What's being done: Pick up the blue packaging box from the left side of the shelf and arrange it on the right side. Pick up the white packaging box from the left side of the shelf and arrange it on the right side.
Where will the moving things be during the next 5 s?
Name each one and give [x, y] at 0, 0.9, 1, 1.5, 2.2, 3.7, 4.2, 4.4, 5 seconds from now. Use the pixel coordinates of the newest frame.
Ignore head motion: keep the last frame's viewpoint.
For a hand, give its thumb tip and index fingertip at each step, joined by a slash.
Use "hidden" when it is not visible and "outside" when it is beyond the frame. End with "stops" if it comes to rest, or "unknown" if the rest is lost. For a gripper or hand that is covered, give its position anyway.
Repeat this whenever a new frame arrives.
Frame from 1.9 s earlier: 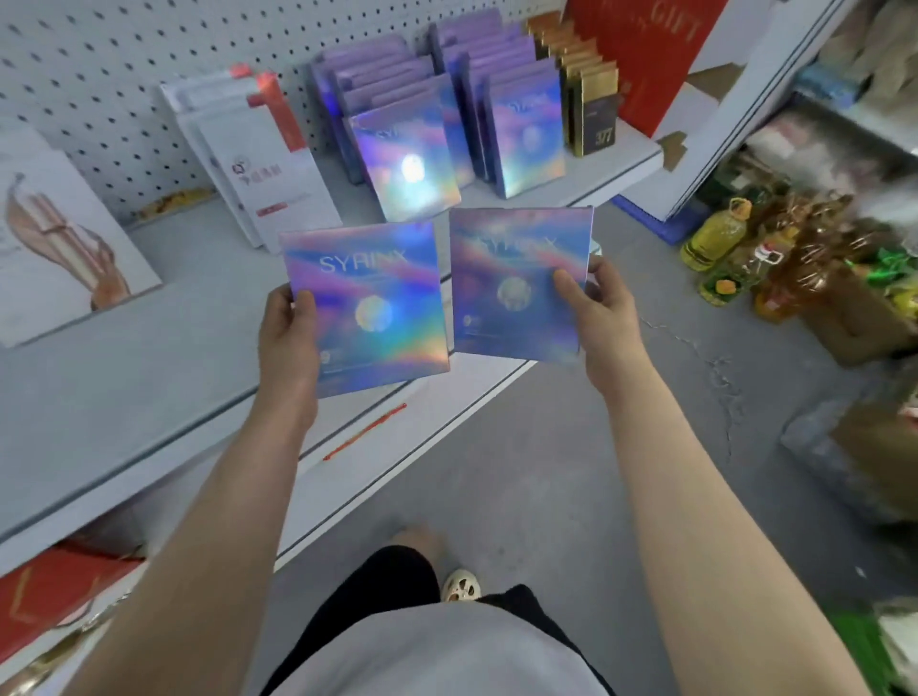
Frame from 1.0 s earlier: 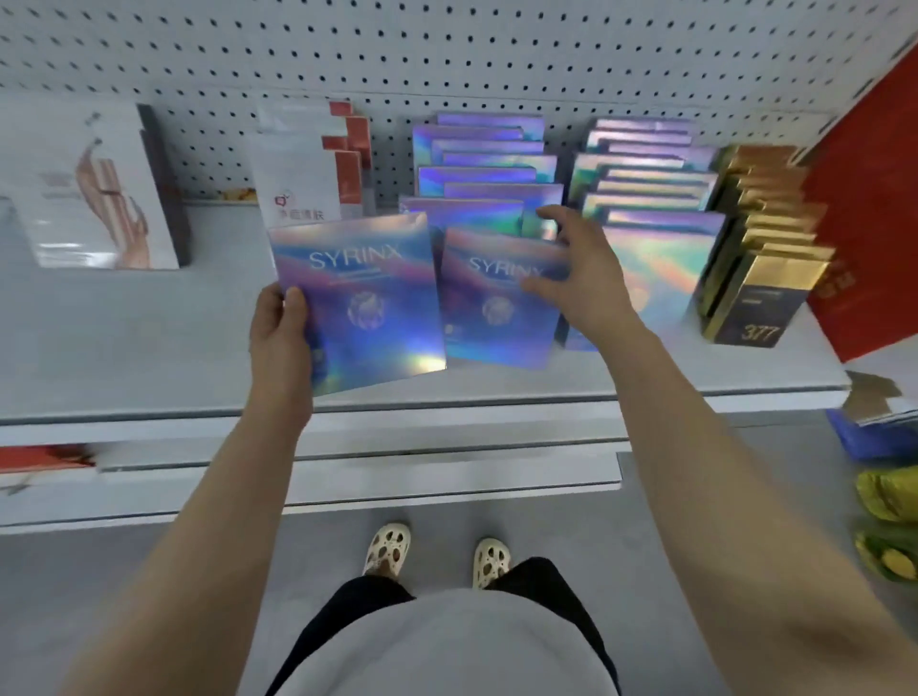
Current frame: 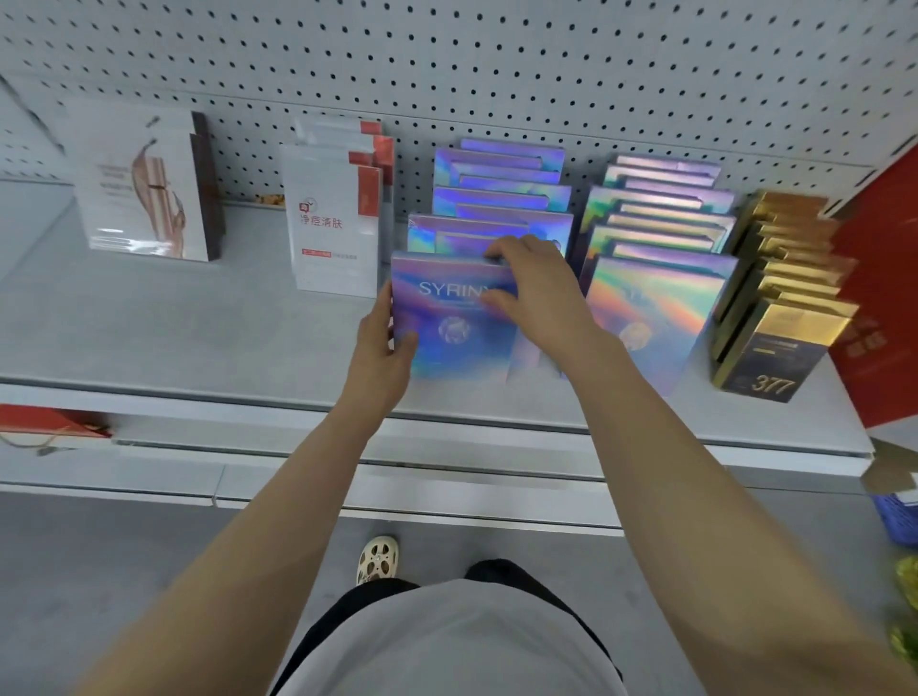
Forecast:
holographic blue SYRINX box: [453, 319] [474, 309] stops
left hand: [412, 330]/[406, 284] [255, 422]/[255, 396] [187, 482]/[190, 456] outside outside outside outside outside outside
right hand: [488, 293]/[492, 259] [383, 346]/[377, 321] [315, 399]/[307, 376] outside outside outside outside outside outside

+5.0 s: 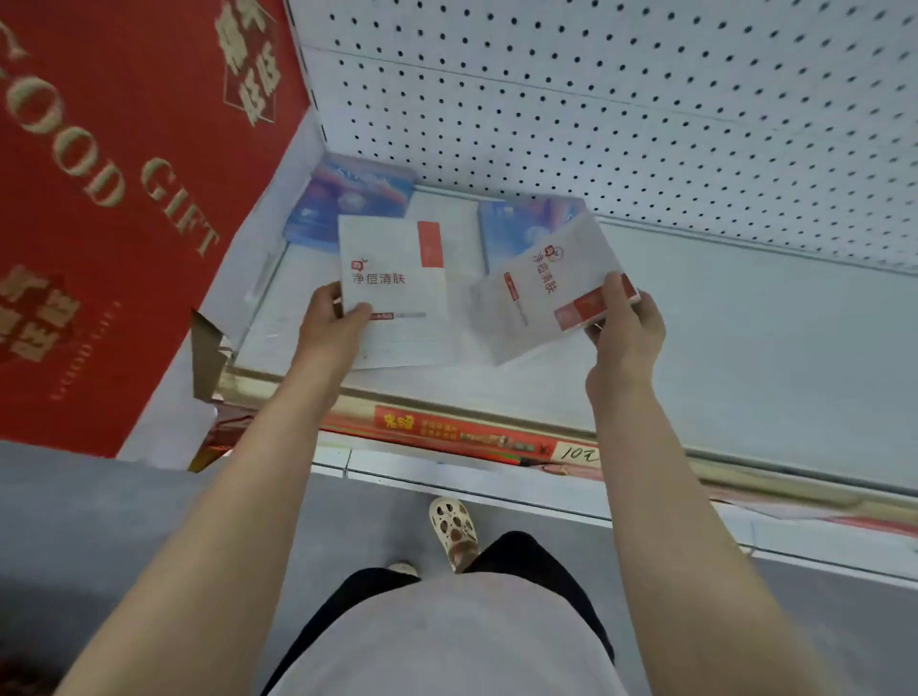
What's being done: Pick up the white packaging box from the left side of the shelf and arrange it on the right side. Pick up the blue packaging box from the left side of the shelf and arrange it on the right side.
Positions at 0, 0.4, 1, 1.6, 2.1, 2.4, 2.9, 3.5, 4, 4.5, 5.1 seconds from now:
white box with red corner: [394, 290] [479, 418] outside outside outside outside outside outside outside outside outside
white box with red corner: [552, 288] [635, 533] outside outside outside outside outside outside outside stops
left hand: [363, 304]/[356, 288] [438, 401]/[446, 386] [789, 636]/[779, 637] outside outside outside outside outside outside outside outside
right hand: [608, 282]/[606, 295] [733, 534]/[719, 545] outside outside outside outside outside outside outside outside outside

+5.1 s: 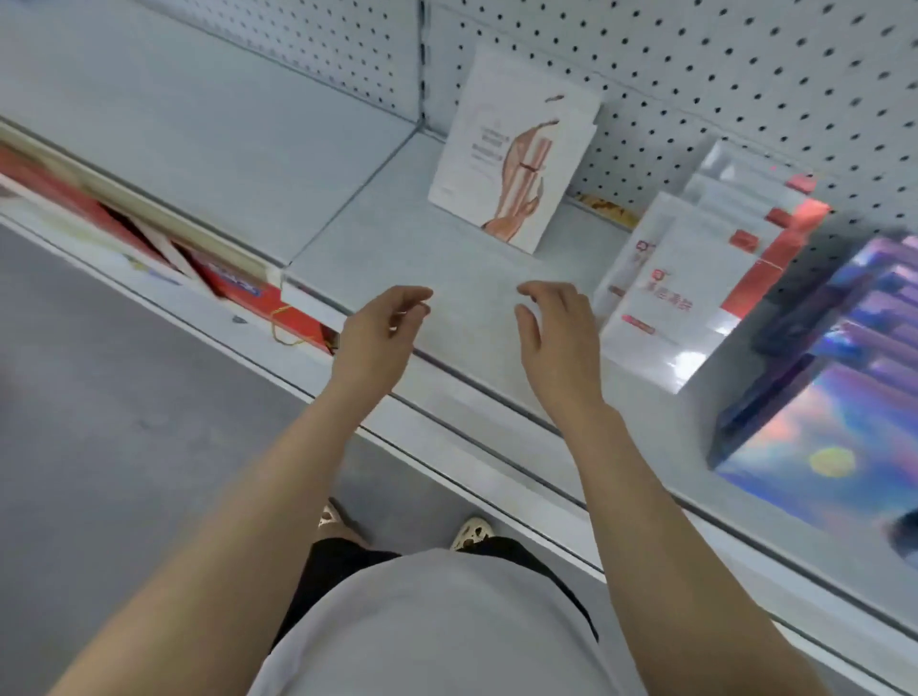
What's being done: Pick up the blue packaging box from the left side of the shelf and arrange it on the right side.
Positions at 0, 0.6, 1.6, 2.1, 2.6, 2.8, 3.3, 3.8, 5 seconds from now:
left hand: [417, 309]/[431, 295] outside outside outside outside outside outside outside outside
right hand: [526, 308]/[523, 292] [92, 382]/[96, 371] outside outside outside outside outside outside outside

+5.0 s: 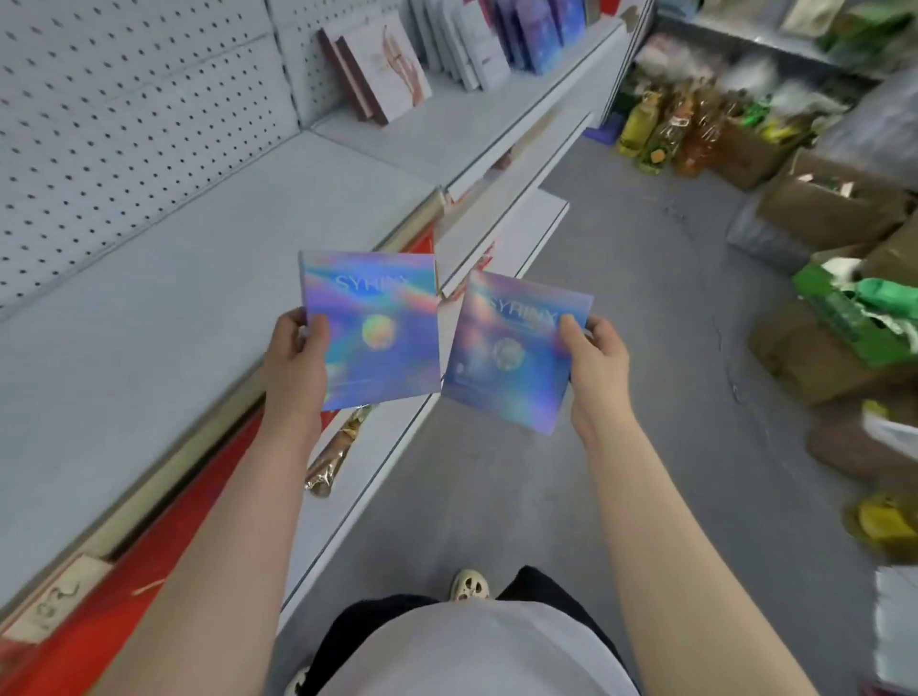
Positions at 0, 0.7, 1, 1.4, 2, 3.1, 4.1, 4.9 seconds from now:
holographic blue SYRINX box: [373, 329] [567, 171] [594, 104] [600, 61] [573, 9] [585, 21] [550, 31] [553, 32]
holographic blue SYRINX box: [514, 350] [662, 200] [678, 130] [673, 55] [613, 0] outside stops
left hand: [321, 315]/[325, 316] [544, 153]/[546, 149] [573, 89]/[579, 85] [586, 47]/[586, 47] outside [586, 11]/[588, 9] [563, 36]/[550, 21] outside
right hand: [563, 322]/[563, 319] [701, 179]/[698, 182] [714, 108]/[711, 111] [698, 32]/[697, 33] outside outside [563, 21]/outside outside

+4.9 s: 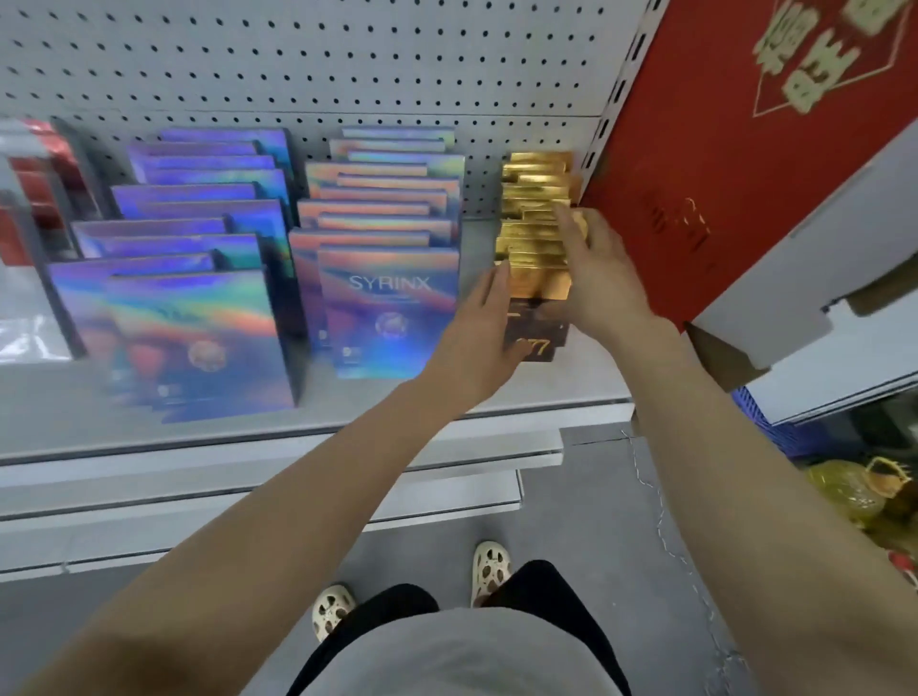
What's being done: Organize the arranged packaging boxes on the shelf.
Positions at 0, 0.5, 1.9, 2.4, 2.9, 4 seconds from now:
row of gold and black 377 boxes: [536, 251] [532, 235] [541, 233] [542, 235] [544, 240] [544, 219]
left hand: [529, 338]/[507, 260] [523, 302]/[506, 251] [582, 263]/[511, 179] [536, 167]/[505, 131] [532, 163]/[508, 133] [555, 281]/[521, 207]
right hand: [537, 312]/[562, 206] [559, 293]/[552, 223] [549, 161]/[556, 144] [560, 195]/[571, 167] [559, 192]/[569, 161] [560, 210]/[577, 174]

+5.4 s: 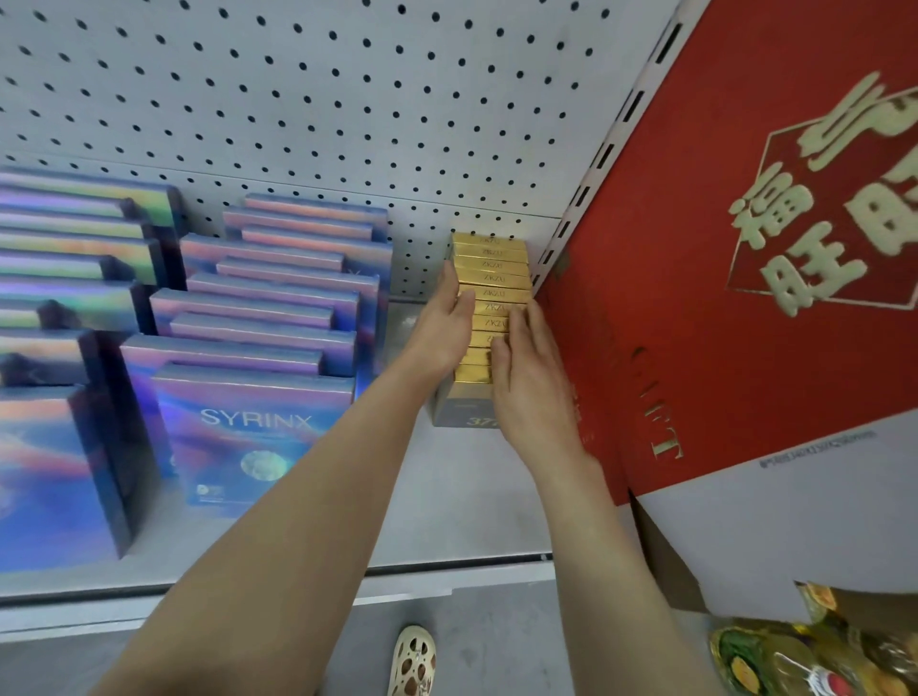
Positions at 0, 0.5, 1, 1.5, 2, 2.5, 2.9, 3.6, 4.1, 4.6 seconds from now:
holographic blue SYRINX box: [255, 442] [255, 442] [255, 442] [274, 398] [282, 397] [296, 398] [297, 396] [265, 410] [249, 408] [228, 418]
row of holographic blue SYRINX boxes: [275, 294] [275, 294] [275, 294] [268, 262] [280, 275] [284, 270] [279, 266] [248, 271] [242, 268] [177, 285]
left hand: [466, 287]/[473, 262] [436, 358]/[471, 349] [247, 451]/[196, 310] [244, 401]/[259, 322] [280, 376]/[222, 204] [284, 380]/[241, 225] [286, 384]/[240, 229] [282, 384]/[193, 241] [260, 388]/[219, 256] outside
right hand: [499, 339]/[518, 303] [463, 360]/[490, 310] [284, 426]/[308, 311] [312, 407]/[310, 312] [316, 240]/[381, 213] [321, 246]/[373, 207] [304, 228]/[361, 200] [323, 296]/[370, 256] [295, 307]/[334, 266] [6, 411]/[28, 320]

